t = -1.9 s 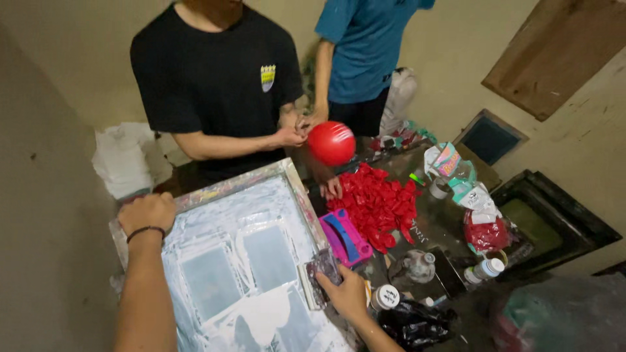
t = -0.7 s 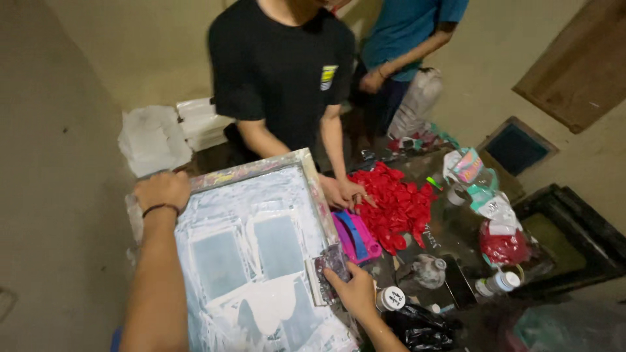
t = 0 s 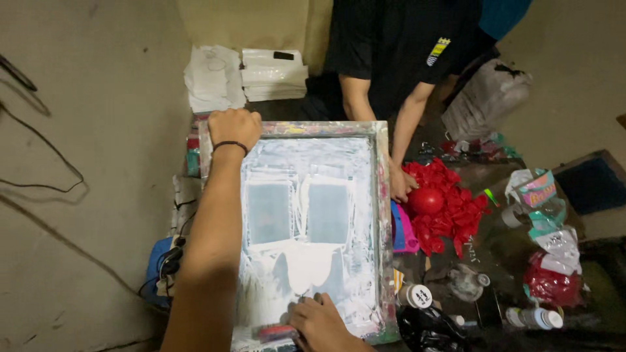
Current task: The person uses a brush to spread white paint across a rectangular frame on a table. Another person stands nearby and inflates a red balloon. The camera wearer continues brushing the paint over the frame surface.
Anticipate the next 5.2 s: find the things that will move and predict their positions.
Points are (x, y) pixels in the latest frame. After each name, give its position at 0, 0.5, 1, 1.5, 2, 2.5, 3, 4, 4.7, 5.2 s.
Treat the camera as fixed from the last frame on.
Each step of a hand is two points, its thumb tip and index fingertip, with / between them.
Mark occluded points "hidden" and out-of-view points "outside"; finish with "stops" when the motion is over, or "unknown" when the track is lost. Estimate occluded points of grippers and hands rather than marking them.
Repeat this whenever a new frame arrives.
small paint squeegee: (279, 331) (351, 238) (328, 252) (357, 245) (325, 190) (315, 196) (281, 252) (268, 230) (369, 244) (367, 248)
left hand: (253, 115)/(244, 125) (252, 115)/(243, 126) (251, 116)/(245, 125) (251, 113)/(244, 126) (254, 111)/(248, 123) (263, 139)/(256, 148) (259, 122)/(258, 130) (266, 142)/(261, 150) (258, 111)/(250, 117) (252, 112)/(241, 126)
right hand: (292, 334)/(290, 327) (356, 248)/(358, 230) (342, 266)/(339, 246) (363, 253)/(363, 239) (339, 200)/(336, 186) (327, 205)/(325, 194) (298, 257)/(294, 245) (277, 239)/(272, 218) (367, 245)/(373, 248) (367, 248)/(383, 265)

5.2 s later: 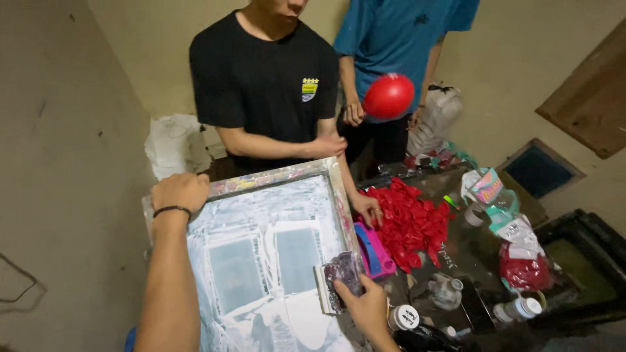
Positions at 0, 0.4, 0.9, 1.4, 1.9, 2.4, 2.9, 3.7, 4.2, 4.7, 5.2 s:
small paint squeegee: (337, 283) (339, 284) (339, 280) (337, 283) (295, 302) (280, 235) (286, 284) (216, 253) (232, 258) (260, 296) (342, 295)
left hand: (199, 178)/(194, 192) (200, 177)/(195, 190) (203, 178)/(199, 189) (206, 178)/(198, 190) (203, 179)/(196, 189) (214, 184)/(208, 197) (223, 197)/(219, 208) (211, 176)/(206, 187) (224, 205)/(223, 209) (217, 190)/(217, 195) (206, 182)/(200, 193)
right hand: (337, 283)/(356, 296) (337, 284)/(349, 292) (336, 283)/(348, 287) (336, 285)/(347, 286) (313, 303)/(301, 287) (296, 241)/(288, 229) (303, 282)/(296, 278) (235, 252)/(229, 248) (252, 253)/(247, 258) (274, 302)/(269, 291) (340, 300)/(347, 298)

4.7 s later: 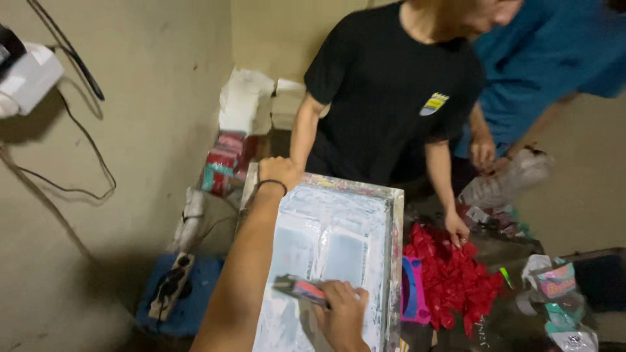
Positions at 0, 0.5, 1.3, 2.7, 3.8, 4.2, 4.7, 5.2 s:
screen printing frame with white paint: (315, 280) (312, 280) (310, 292) (310, 290) (312, 294) (313, 292) (312, 293) (307, 283)
small paint squeegee: (303, 290) (380, 326) (382, 341) (349, 237) (352, 249) (352, 251) (353, 251) (336, 234)
left hand: (294, 167)/(289, 171) (296, 159)/(283, 166) (290, 159)/(277, 163) (282, 153)/(269, 160) (282, 151)/(270, 158) (281, 152)/(268, 161) (281, 151)/(271, 161) (284, 166)/(272, 175)
right hand: (314, 303)/(314, 290) (377, 331)/(384, 331) (375, 346)/(383, 345) (363, 248)/(361, 236) (362, 264)/(362, 247) (360, 264)/(363, 247) (362, 263)/(362, 245) (345, 243)/(346, 232)

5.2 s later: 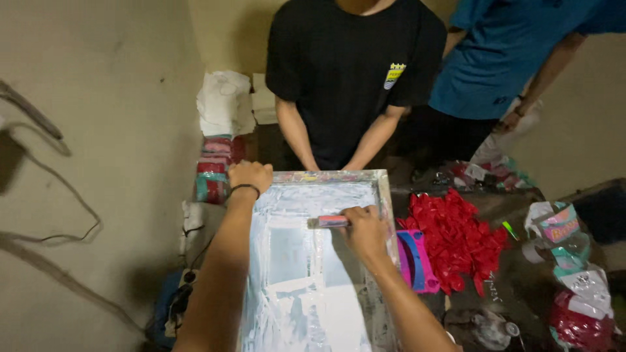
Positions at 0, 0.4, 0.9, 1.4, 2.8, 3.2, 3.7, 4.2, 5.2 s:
screen printing frame with white paint: (313, 274) (314, 274) (317, 279) (317, 272) (302, 260) (303, 257) (307, 267) (306, 270) (309, 278)
small paint squeegee: (332, 222) (331, 285) (268, 234) (271, 227) (393, 294) (397, 297) (395, 300) (396, 301) (336, 226)
left hand: (267, 164)/(258, 174) (269, 172)/(259, 181) (264, 151)/(257, 163) (268, 169)/(262, 177) (250, 153)/(239, 164) (247, 152)/(235, 161) (248, 154)/(238, 172) (249, 155)/(239, 167) (257, 152)/(247, 163)
right hand: (342, 229)/(341, 218) (344, 294)/(343, 278) (288, 239)/(285, 230) (286, 234)/(282, 223) (394, 292)/(398, 302) (397, 294)/(400, 303) (395, 300)/(397, 298) (395, 300)/(397, 297) (355, 234)/(346, 222)

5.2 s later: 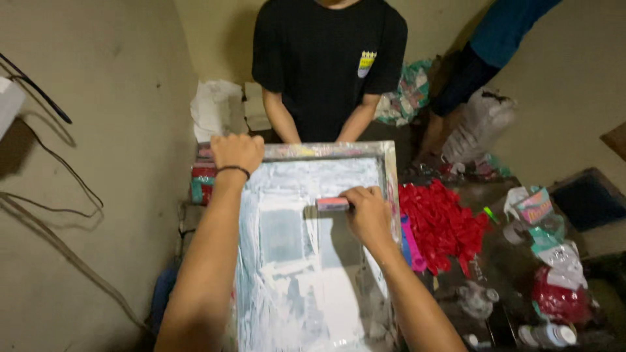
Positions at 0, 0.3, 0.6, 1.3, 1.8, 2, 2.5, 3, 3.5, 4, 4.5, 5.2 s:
small paint squeegee: (332, 204) (327, 205) (325, 246) (266, 215) (265, 213) (269, 251) (324, 268) (380, 274) (376, 274) (376, 278) (379, 278) (333, 221)
left hand: (257, 137)/(248, 149) (259, 156)/(255, 164) (263, 167)/(255, 176) (260, 137)/(251, 149) (261, 163)/(258, 172) (265, 168)/(258, 177) (265, 143)/(255, 153) (258, 137)/(246, 147) (252, 138)/(241, 150) stops
right hand: (349, 211)/(340, 200) (342, 212)/(335, 201) (342, 252)/(338, 248) (287, 215)/(281, 213) (283, 214)/(276, 210) (289, 251)/(280, 241) (333, 282)/(330, 268) (380, 273)/(386, 277) (380, 273)/(386, 278) (381, 276)/(391, 288) (378, 281)/(380, 276) (352, 223)/(344, 219)

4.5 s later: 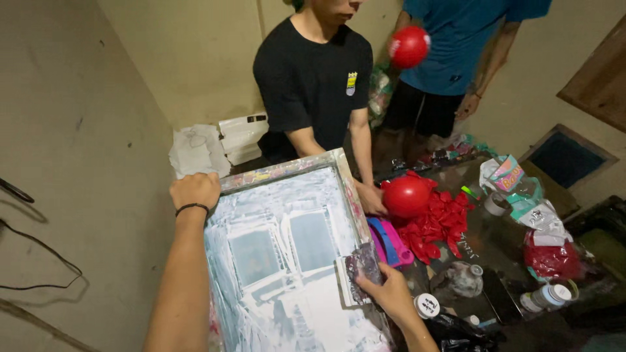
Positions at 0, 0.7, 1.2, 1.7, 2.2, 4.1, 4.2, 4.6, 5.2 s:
small paint squeegee: (359, 275) (302, 230) (297, 221) (303, 274) (235, 248) (355, 264) (356, 266) (358, 275) (363, 279)
left hand: (209, 174)/(204, 189) (210, 174)/(205, 185) (219, 184)/(218, 195) (230, 193)/(227, 205) (213, 175)/(211, 188) (210, 172)/(208, 189) stops
right hand: (358, 278)/(360, 273) (320, 227)/(312, 226) (310, 227)/(305, 216) (319, 278)/(313, 265) (254, 247)/(253, 240) (353, 267)/(361, 263) unknown

